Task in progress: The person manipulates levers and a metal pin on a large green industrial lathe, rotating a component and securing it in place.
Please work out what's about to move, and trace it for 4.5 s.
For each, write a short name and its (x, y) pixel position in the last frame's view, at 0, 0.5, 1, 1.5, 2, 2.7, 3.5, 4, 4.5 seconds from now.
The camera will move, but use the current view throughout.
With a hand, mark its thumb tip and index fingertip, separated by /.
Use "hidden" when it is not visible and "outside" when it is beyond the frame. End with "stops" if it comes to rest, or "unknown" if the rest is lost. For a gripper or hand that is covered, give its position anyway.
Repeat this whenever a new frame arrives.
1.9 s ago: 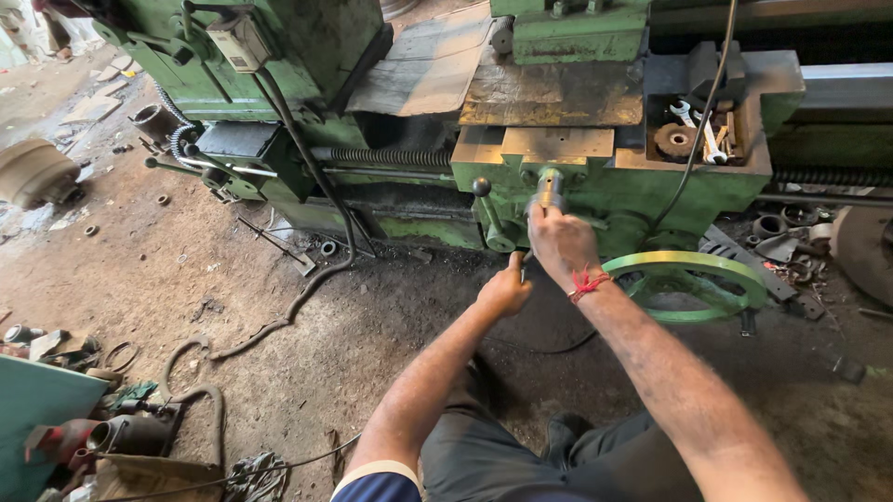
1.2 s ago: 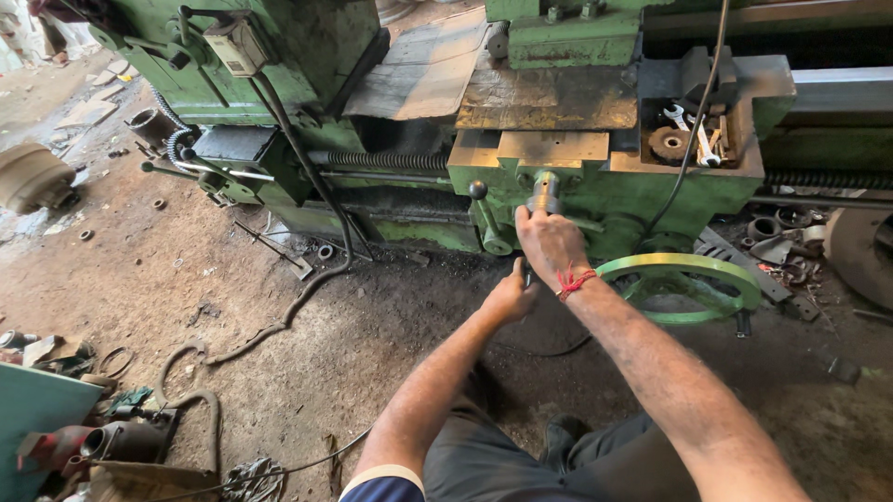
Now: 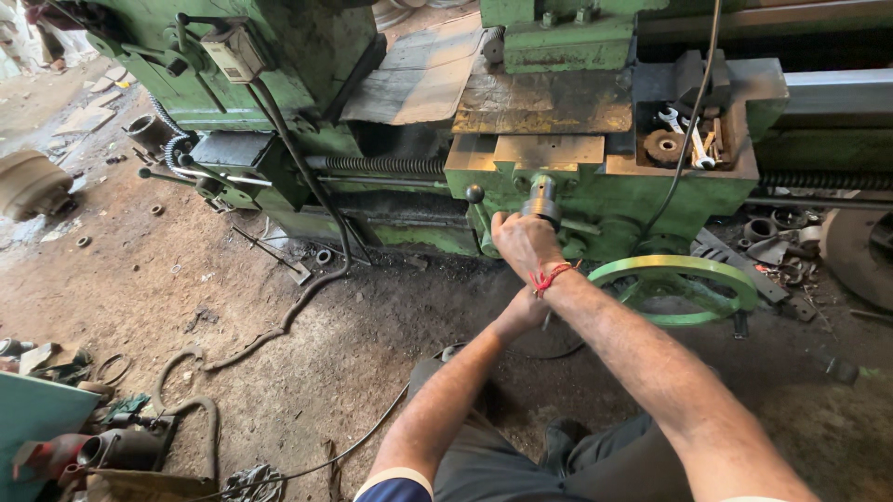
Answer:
silver ball crank handle: (533, 248) (533, 247) (535, 248) (548, 233) (541, 233) (543, 242) (536, 254) (536, 251) (547, 247)
left hand: (557, 293)/(565, 281) (572, 294)/(573, 289) (578, 297)/(582, 285) (497, 217)/(502, 225) (559, 212)/(526, 224) (557, 216)/(514, 230) (542, 224)/(518, 245) (539, 220)/(526, 243) (535, 223)/(532, 247)
right hand: (516, 230)/(513, 227) (508, 231)/(509, 222) (502, 235)/(504, 224) (549, 234)/(566, 229) (537, 249)/(551, 266) (540, 250)/(564, 254) (529, 256)/(563, 262) (529, 254)/(564, 255) (568, 210)/(561, 219)

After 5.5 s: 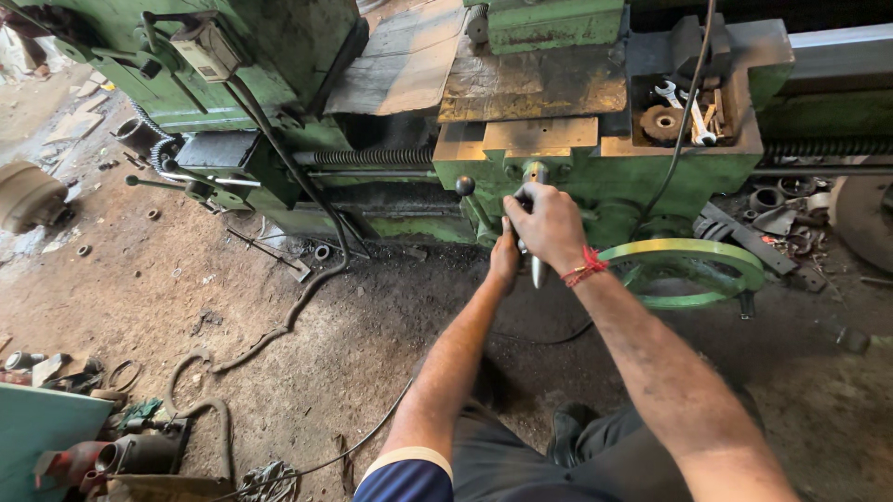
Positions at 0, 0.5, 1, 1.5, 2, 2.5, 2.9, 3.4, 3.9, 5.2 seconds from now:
left hand: (504, 219)/(530, 235) (514, 229)/(530, 231) (525, 233)/(541, 226) (531, 263)/(535, 259) (474, 262)/(486, 264) (524, 203)/(499, 193) (562, 264)/(514, 241) (554, 255)/(506, 263) (549, 248)/(507, 261) (538, 242)/(516, 256)
right hand: (507, 199)/(516, 203) (490, 200)/(502, 201) (475, 200)/(486, 202) (459, 206)/(474, 209) (448, 209)/(460, 210) (459, 221)/(459, 203) (494, 304)/(493, 274) (525, 369)/(520, 353) (519, 384)/(515, 375) (526, 396)/(522, 386)

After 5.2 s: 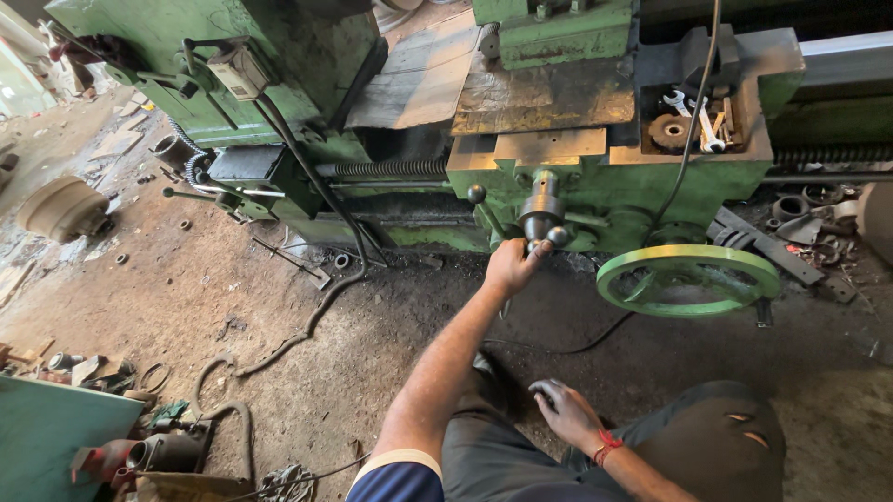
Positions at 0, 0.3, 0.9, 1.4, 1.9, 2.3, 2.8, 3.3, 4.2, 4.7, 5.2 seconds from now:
left hand: (549, 245)/(528, 260) (547, 244)/(529, 260) (540, 241)/(529, 261) (528, 235)/(531, 262) (522, 241)/(530, 251) (519, 234)/(538, 250) (514, 213)/(532, 246) (546, 222)/(539, 236) (536, 220)/(536, 229) (534, 230)/(539, 239) (527, 228)/(536, 236)
right hand: (537, 397)/(534, 388) (537, 398)/(534, 389) (539, 401)/(536, 392) (540, 402)/(538, 395) (539, 397)/(537, 389) (540, 400)/(537, 392) (550, 393)/(548, 386) stops

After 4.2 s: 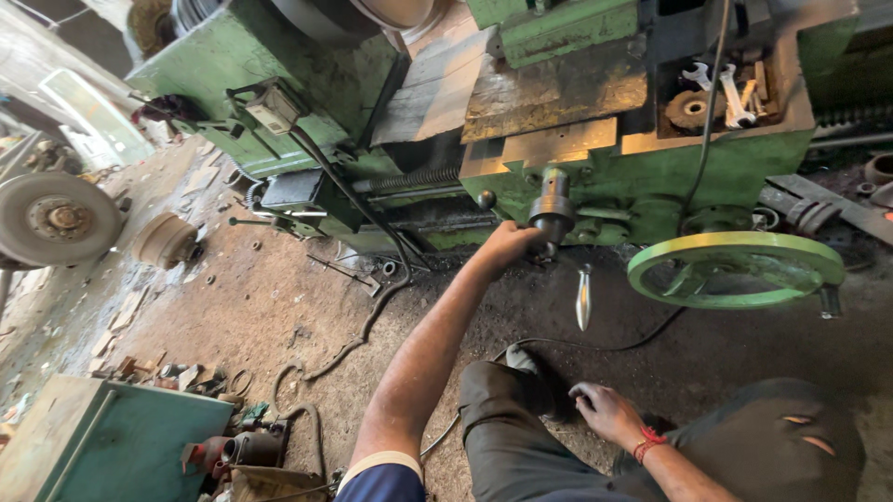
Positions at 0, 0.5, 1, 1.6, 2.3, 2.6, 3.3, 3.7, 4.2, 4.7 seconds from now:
silver ball crank handle: (554, 251) (558, 262) (552, 257) (553, 256) (552, 255) (552, 254) (545, 257) (548, 260) (545, 260) (536, 257)
left hand: (540, 231)/(543, 240) (539, 242)/(547, 251) (531, 240)/(543, 248) (529, 242)/(545, 248) (524, 244)/(545, 246) (527, 244)/(548, 249) (528, 248)/(549, 249) (536, 254)/(551, 254) (546, 257)/(565, 252) (524, 243)/(560, 235)
right hand: (578, 401)/(576, 393) (580, 403)/(577, 395) (578, 403)/(575, 394) (578, 401)/(575, 393) (580, 400)/(577, 392) (580, 398)/(576, 391) (543, 290)/(562, 256) (538, 256)/(566, 235) (525, 242)/(534, 228) (508, 244)/(515, 228)

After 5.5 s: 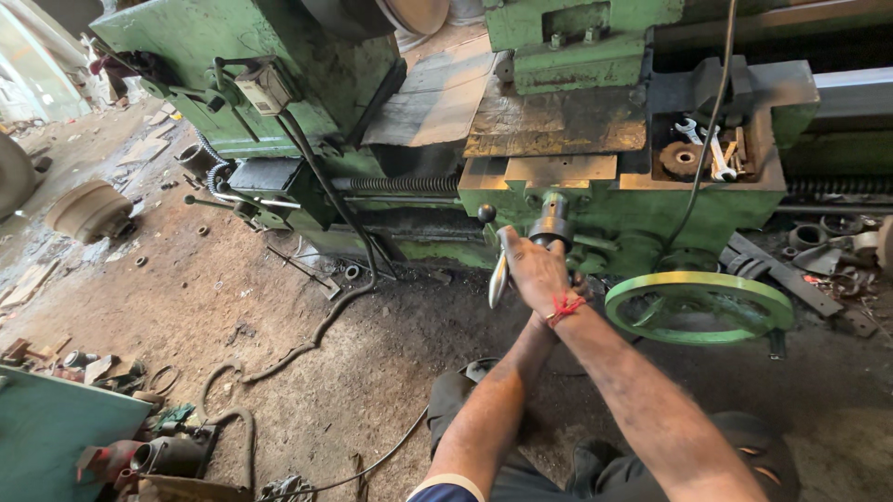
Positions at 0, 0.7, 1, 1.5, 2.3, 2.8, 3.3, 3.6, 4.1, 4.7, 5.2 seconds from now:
left hand: (555, 263)/(584, 274) (579, 272)/(592, 278) (582, 301)/(590, 310) (548, 349)/(549, 360) (546, 361)/(550, 372) (540, 357)/(548, 368) (529, 368)/(534, 380) (513, 310)/(538, 322) (539, 287)/(540, 298) (517, 283)/(514, 292) (583, 276)/(583, 277)
right hand: (515, 251)/(508, 241) (507, 259)/(503, 247) (503, 259)/(500, 250) (504, 271)/(504, 268) (543, 261)/(551, 257) (571, 311)/(570, 304) (528, 301)/(532, 313) (586, 262)/(589, 253) (535, 241)/(559, 252) (558, 247)/(566, 260) (620, 245)/(625, 230)

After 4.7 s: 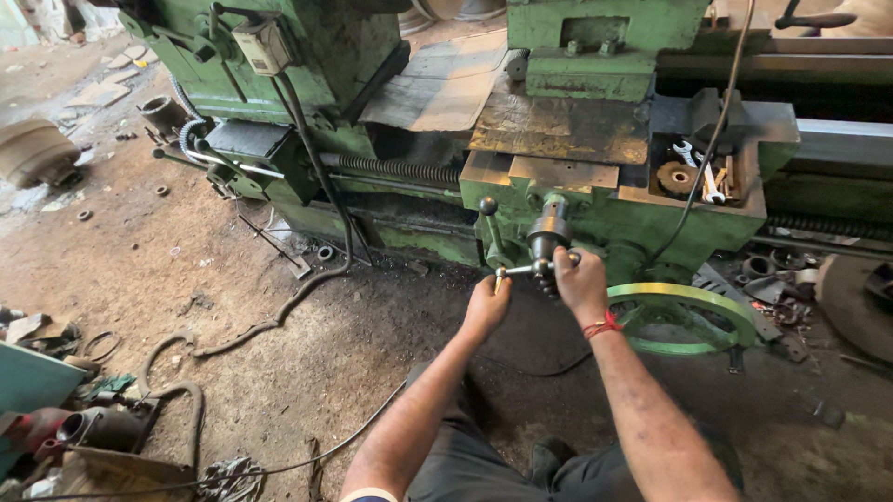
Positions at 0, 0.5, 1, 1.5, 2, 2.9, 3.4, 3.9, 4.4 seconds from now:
left hand: (508, 279)/(503, 288) (576, 277)/(576, 278) (536, 272)/(534, 275) (608, 288)/(607, 291) (557, 309)/(549, 314) (601, 289)/(603, 286) (505, 302)/(495, 293) (591, 284)/(595, 280) (495, 274)/(494, 271)
right hand: (558, 247)/(562, 261) (631, 248)/(636, 235) (649, 359)/(647, 354) (627, 384)/(626, 375) (651, 405)/(653, 397) (637, 408)/(635, 400) (639, 405)/(639, 396) (621, 404)/(619, 396) (604, 407)/(601, 399)

